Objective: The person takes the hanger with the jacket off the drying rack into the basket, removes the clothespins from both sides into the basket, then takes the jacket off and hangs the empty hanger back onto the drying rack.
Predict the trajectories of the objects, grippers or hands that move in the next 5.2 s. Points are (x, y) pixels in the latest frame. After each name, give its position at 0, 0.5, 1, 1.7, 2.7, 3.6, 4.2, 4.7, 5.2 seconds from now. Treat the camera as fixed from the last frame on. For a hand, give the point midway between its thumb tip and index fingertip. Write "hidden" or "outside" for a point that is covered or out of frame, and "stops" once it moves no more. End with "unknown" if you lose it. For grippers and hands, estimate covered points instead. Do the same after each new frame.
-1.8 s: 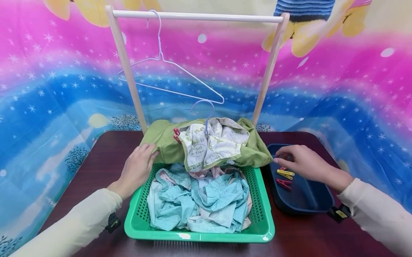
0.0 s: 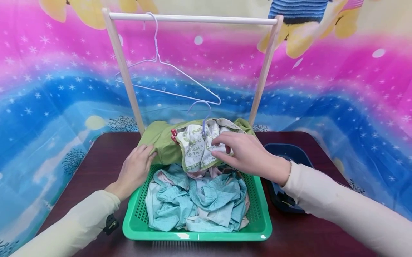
red clothespin: (174, 135) (174, 135) (174, 135) (175, 134) (168, 134) (202, 139) (224, 137) (241, 139) (258, 143)
right hand: (214, 151) (194, 145) (173, 134) (174, 139) (166, 135) (205, 137) (230, 135) (248, 138) (265, 143)

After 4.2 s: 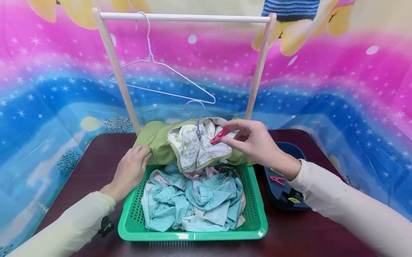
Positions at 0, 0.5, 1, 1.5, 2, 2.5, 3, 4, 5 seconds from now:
red clothespin: (219, 136) (236, 138) (253, 141) (265, 147) (277, 153) (280, 172) (282, 182) (284, 188) (284, 189)
right hand: (224, 135) (242, 137) (259, 142) (272, 146) (285, 155) (289, 173) (288, 183) (291, 192) (264, 154)

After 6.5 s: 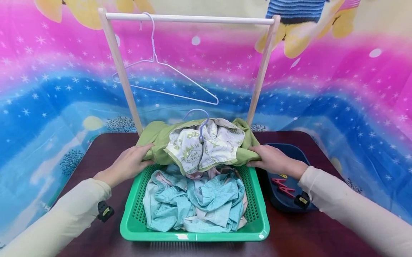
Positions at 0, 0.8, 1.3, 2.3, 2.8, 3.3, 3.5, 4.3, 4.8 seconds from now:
green jacket with printed white lining: (202, 146) (202, 141) (199, 134) (198, 133) (199, 132) (199, 137) (200, 139) (203, 143) (203, 144)
blue wire hanger: (202, 133) (202, 125) (200, 110) (189, 104) (181, 97) (184, 97) (186, 98) (197, 108) (198, 109)
left hand: (157, 158) (151, 155) (143, 143) (132, 139) (137, 140) (138, 141) (140, 142) (145, 145) (145, 145)
right hand: (249, 163) (252, 150) (231, 123) (258, 114) (265, 118) (233, 148) (223, 168) (213, 199) (215, 184)

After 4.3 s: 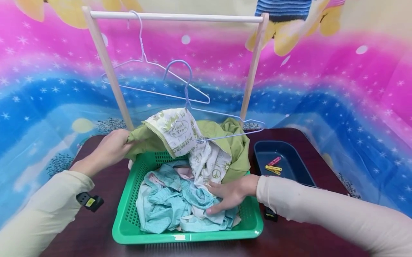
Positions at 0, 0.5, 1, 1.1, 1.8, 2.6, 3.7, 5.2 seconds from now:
blue wire hanger: (188, 107) (189, 108) (190, 112) (190, 112) (193, 118) (205, 107) (209, 109) (250, 90)
left hand: (136, 146) (136, 147) (135, 147) (136, 148) (132, 149) (150, 116) (135, 115) unknown
right hand: (207, 199) (208, 184) (220, 146) (224, 140) (236, 129) (239, 142) (244, 145) (275, 136)

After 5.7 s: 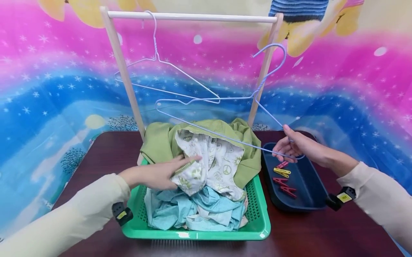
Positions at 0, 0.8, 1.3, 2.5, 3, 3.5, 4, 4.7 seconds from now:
blue wire hanger: (253, 97) (247, 107) (248, 92) (244, 66) (244, 62) (246, 48) (243, 51) (239, 58)
left hand: (189, 170) (196, 183) (195, 185) (190, 177) (184, 162) (180, 151) stops
right hand: (280, 141) (281, 146) (279, 131) (276, 106) (276, 101) (276, 93) (274, 91) (270, 96)

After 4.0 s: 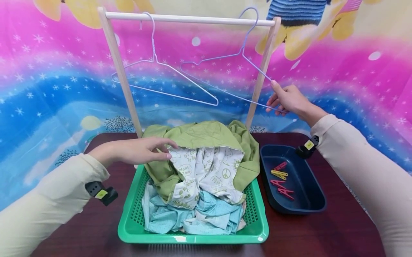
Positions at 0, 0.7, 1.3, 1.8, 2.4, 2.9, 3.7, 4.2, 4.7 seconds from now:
left hand: (177, 153) (178, 152) (171, 140) (166, 135) (160, 125) (169, 132) (178, 125) (198, 182) (197, 206)
right hand: (272, 94) (267, 98) (274, 106) (267, 121) (249, 132) (243, 141) (240, 142) (215, 190) (210, 205)

